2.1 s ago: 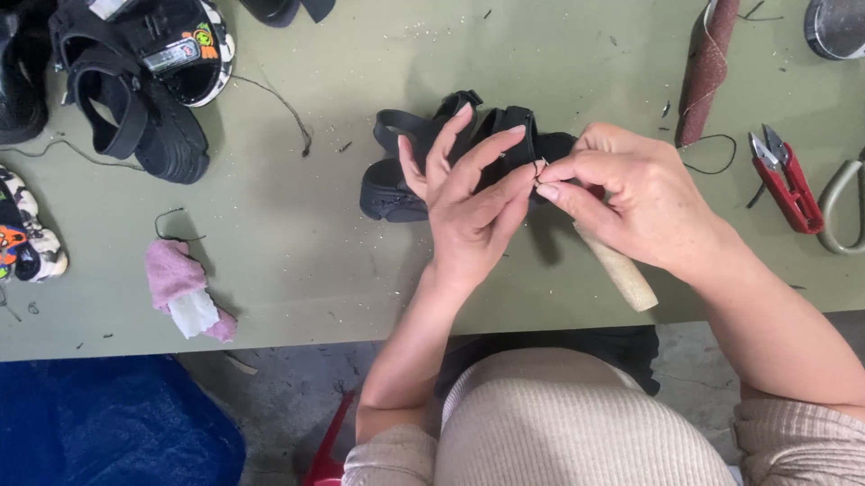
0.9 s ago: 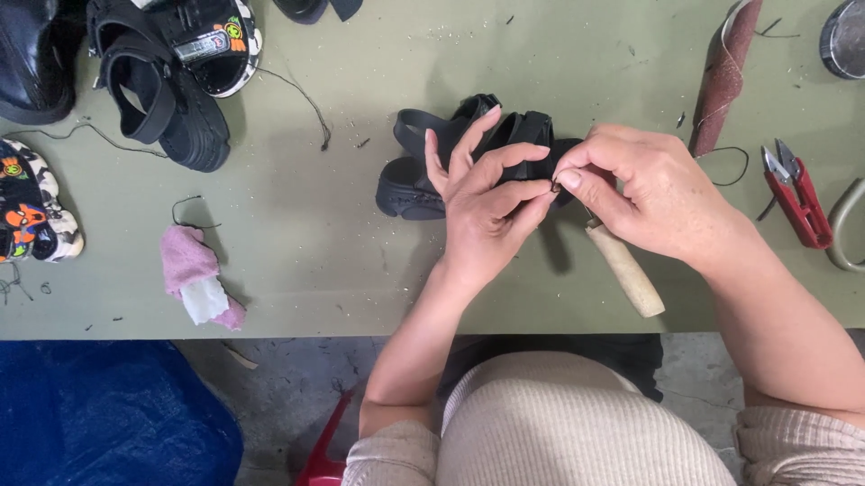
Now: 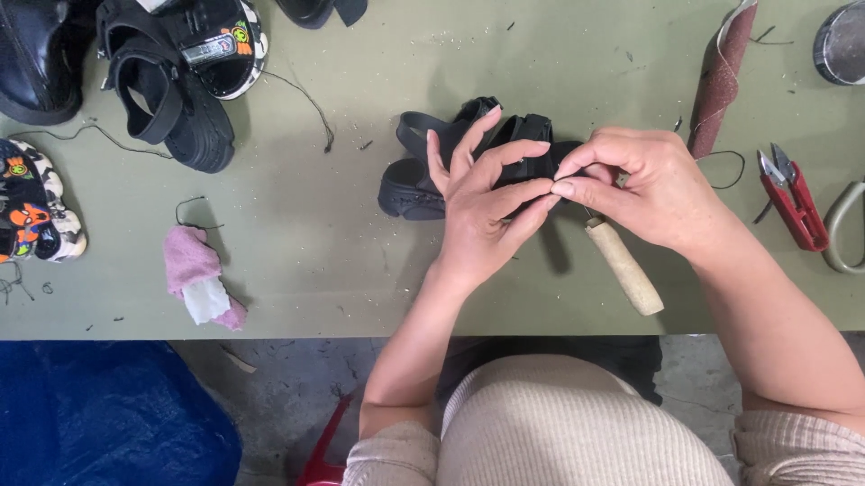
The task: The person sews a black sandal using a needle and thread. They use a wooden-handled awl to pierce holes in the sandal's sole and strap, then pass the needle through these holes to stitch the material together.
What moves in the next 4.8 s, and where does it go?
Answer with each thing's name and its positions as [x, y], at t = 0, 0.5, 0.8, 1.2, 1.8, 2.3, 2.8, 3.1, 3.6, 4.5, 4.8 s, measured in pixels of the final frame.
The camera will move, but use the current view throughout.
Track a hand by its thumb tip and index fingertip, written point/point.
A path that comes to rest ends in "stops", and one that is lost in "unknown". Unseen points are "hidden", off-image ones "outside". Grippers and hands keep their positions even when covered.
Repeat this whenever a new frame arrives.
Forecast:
black strap sandal: [482, 165] [482, 165] [482, 165] [482, 165] [482, 165] [482, 165] [482, 165] [482, 165] [482, 165] [490, 197] [485, 198]
long black sewing thread: [554, 186] [556, 184] [556, 187] [558, 188] [563, 178] [570, 173] [571, 174] [587, 164] [618, 147] [578, 223] [581, 239]
left hand: [554, 187]/[556, 192] [551, 183]/[548, 195] [553, 183]/[547, 197] [554, 188]/[536, 205] [555, 193]/[530, 215] [558, 198]/[527, 181] [541, 183]/[561, 184] [535, 182]/[554, 182] [548, 190]/[552, 179] [550, 222]/[562, 230] [567, 274]/[567, 273]
right hand: [558, 185]/[558, 178] [568, 178]/[559, 184] [566, 186]/[558, 186] [566, 186]/[558, 186] [572, 158]/[572, 167] [584, 161]/[581, 165] [591, 164]/[588, 169] [621, 151]/[619, 158] [657, 131]/[661, 135] [596, 214]/[597, 216] [605, 209]/[604, 208]

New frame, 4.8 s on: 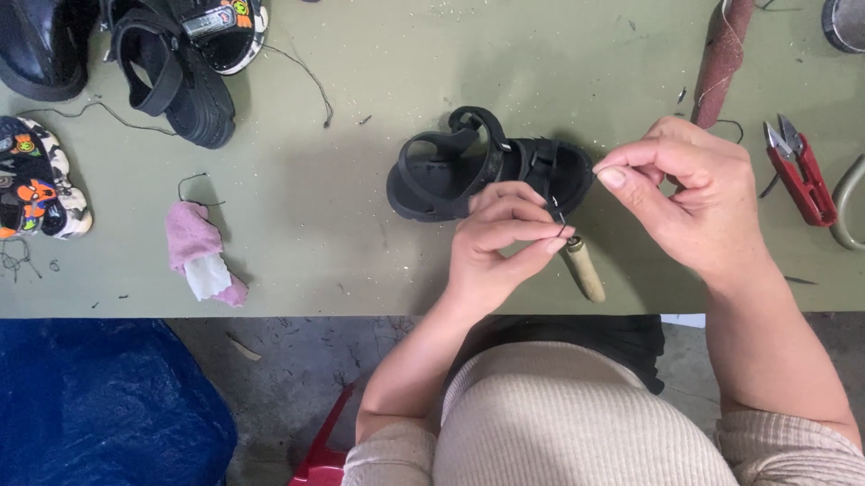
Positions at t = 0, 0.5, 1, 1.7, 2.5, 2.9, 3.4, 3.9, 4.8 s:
long black sewing thread: [578, 200] [543, 185] [520, 203] [562, 195] [559, 209] [545, 207] [538, 209] [534, 210] [530, 213]
left hand: [564, 237]/[563, 234] [509, 208]/[511, 199] [498, 191]/[486, 178] [556, 196]/[554, 203] [560, 216]/[552, 219] [538, 212]/[522, 216] [533, 221]/[505, 227] [536, 230]/[503, 235] [528, 231]/[494, 245]
right hand: [603, 168]/[602, 168] [573, 185]/[576, 181] [543, 231]/[541, 222] [575, 191]/[575, 186] [570, 196]/[569, 195] [562, 200]/[564, 195] [560, 192]/[563, 190] [553, 195]/[554, 191] [551, 201]/[551, 201]

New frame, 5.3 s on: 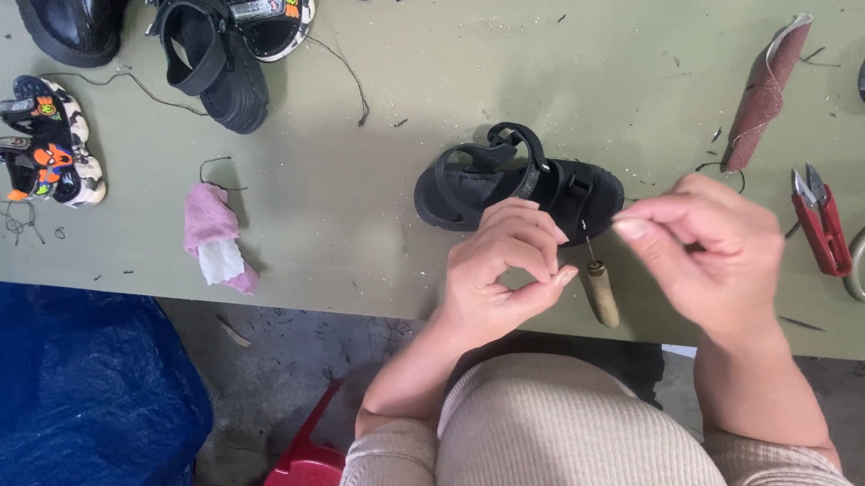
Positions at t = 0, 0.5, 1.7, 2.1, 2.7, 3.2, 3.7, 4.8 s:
long black sewing thread: [592, 239] [609, 248] [597, 263] [596, 270] [572, 240] [568, 253] [564, 264] [582, 269]
left hand: [574, 267]/[543, 281] [573, 257]/[574, 254] [590, 244]/[596, 253] [593, 261]/[591, 264] [565, 249]/[549, 253] [572, 279]/[547, 273] [574, 286]/[545, 281] [572, 293]/[540, 294]
right hand: [620, 220]/[623, 216] [632, 242]/[645, 234] [608, 290]/[604, 281] [615, 280]/[610, 272] [597, 231]/[597, 225] [591, 242]/[586, 234] [594, 246]/[584, 246] [606, 254]/[607, 251]

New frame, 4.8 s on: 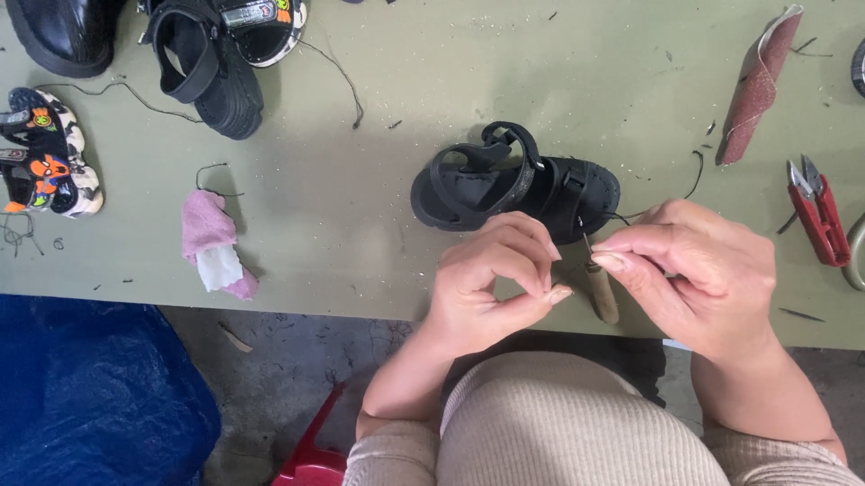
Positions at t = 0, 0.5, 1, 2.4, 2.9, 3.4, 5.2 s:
long black sewing thread: [578, 266] [604, 273] [635, 237] [613, 260] [608, 230] [602, 223] hidden
left hand: [569, 291]/[537, 293] [553, 254]/[555, 255] [520, 245]/[536, 250] [581, 257]/[585, 256] [586, 227]/[581, 241] [583, 220]/[582, 229] [548, 220]/[551, 216]
right hand: [601, 250]/[603, 247] [636, 277]/[637, 272] [632, 285]/[632, 272] [637, 258]/[633, 258] [609, 244]/[608, 201] [615, 224]/[613, 220] unknown

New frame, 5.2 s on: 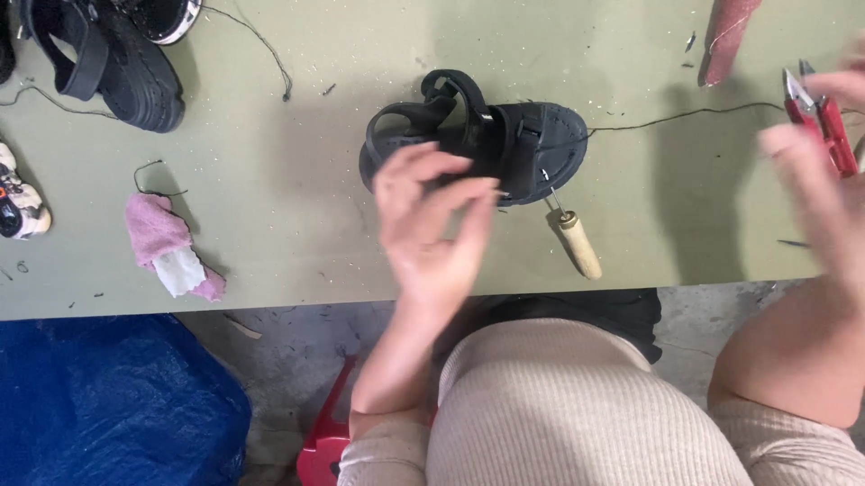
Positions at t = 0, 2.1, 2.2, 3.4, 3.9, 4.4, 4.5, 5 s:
long black sewing thread: hidden [766, 218] [758, 223] [561, 189] [556, 182] [540, 167] [537, 168] [545, 172]
left hand: [485, 190]/[485, 186] [550, 285]/[565, 261] [550, 275]/[561, 254] [528, 204]/[536, 201] [527, 194]/[540, 199] [511, 183]/[527, 191] [510, 182]/[528, 192] [522, 182]/[534, 197]

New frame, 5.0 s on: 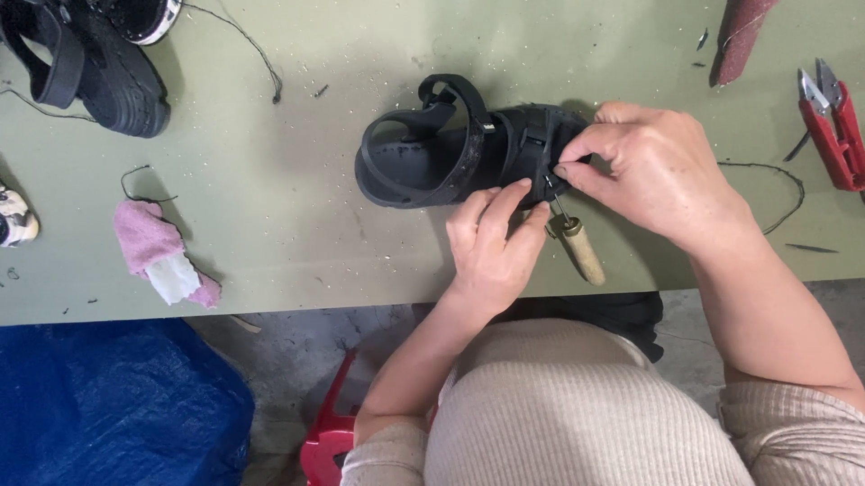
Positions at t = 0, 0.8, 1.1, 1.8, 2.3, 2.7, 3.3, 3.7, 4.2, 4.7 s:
black strap sandal: [470, 151] [476, 153] [474, 153] [471, 153] [469, 152] [469, 153] [467, 153] [468, 145] [479, 130] [484, 126]
wooden-handled awl: [580, 246] [580, 246] [580, 246] [580, 246] [580, 246] [580, 260] [563, 223] [565, 208] [572, 204] [573, 204]
long black sewing thread: [553, 182] [577, 189] [583, 197] [610, 188] [593, 177] [724, 185] [715, 186] [718, 196] [731, 200] [742, 201]
left hand: [530, 195]/[542, 211] [544, 161]/[551, 142] [554, 168]/[560, 176] [551, 166]/[543, 160] [549, 174]/[541, 151] [530, 168]/[534, 154] [517, 137]/[531, 147] [516, 134]/[530, 148] [532, 151]/[539, 163] [553, 169]/[546, 193]
right hand: [568, 161]/[566, 163] [584, 187]/[584, 181] [583, 191]/[585, 189] [578, 171]/[618, 203] [587, 182]/[586, 180] [544, 200]/[558, 182] [555, 204]/[572, 200] [558, 197]/[576, 168] [571, 195]/[590, 161] [570, 186]/[591, 152]

